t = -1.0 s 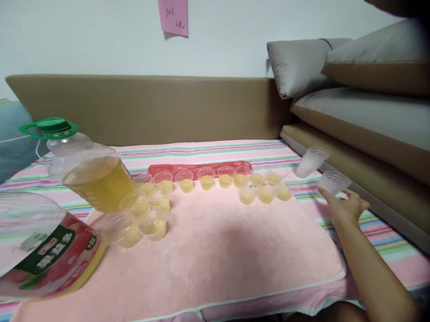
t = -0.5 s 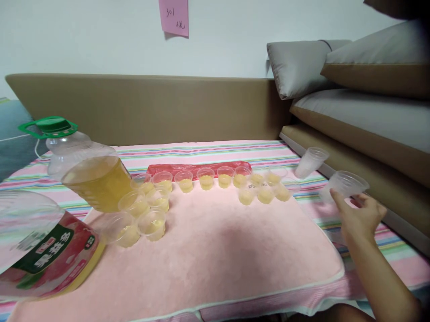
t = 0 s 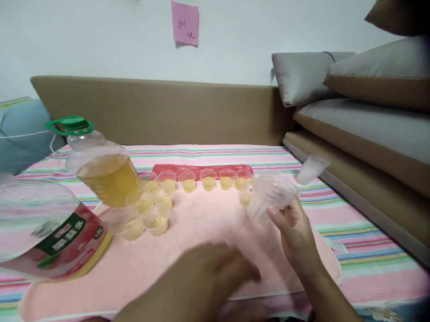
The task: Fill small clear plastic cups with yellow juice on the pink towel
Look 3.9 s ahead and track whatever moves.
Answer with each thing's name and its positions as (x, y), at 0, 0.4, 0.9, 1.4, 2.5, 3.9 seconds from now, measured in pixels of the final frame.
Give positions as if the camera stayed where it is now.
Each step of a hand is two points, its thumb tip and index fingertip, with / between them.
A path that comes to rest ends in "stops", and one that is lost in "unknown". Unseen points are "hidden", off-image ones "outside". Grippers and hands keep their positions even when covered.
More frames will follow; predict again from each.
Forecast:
short stack of clear plastic cups: (270, 197) (231, 211) (227, 217) (224, 221) (232, 228) (230, 228)
empty clear plastic cup: hidden hidden hidden hidden (223, 218) (208, 207)
left hand: (249, 276)/(243, 252) (224, 222)/(195, 200) (236, 231)/(205, 201) (229, 226)/(204, 200) (225, 221)/(200, 199) (203, 209)/(182, 193)
right hand: (268, 206)/(271, 193) (226, 225)/(232, 206) (227, 230)/(235, 214) (225, 232)/(233, 216) (226, 229)/(234, 212) (221, 232)/(231, 216)

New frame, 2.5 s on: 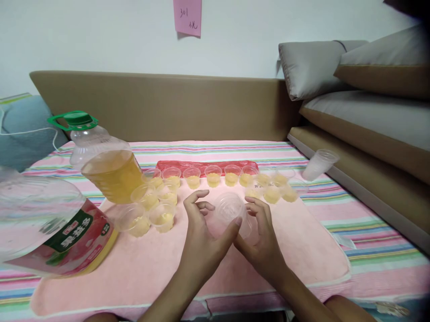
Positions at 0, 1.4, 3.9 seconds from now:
short stack of clear plastic cups: (241, 224) (238, 223) (336, 189)
empty clear plastic cup: (227, 213) (212, 202) (223, 227)
left hand: (234, 217)/(208, 194) (212, 204)/(190, 188) unknown
right hand: (234, 224)/(242, 208) (229, 227)/(239, 211) (319, 192)/(349, 198)

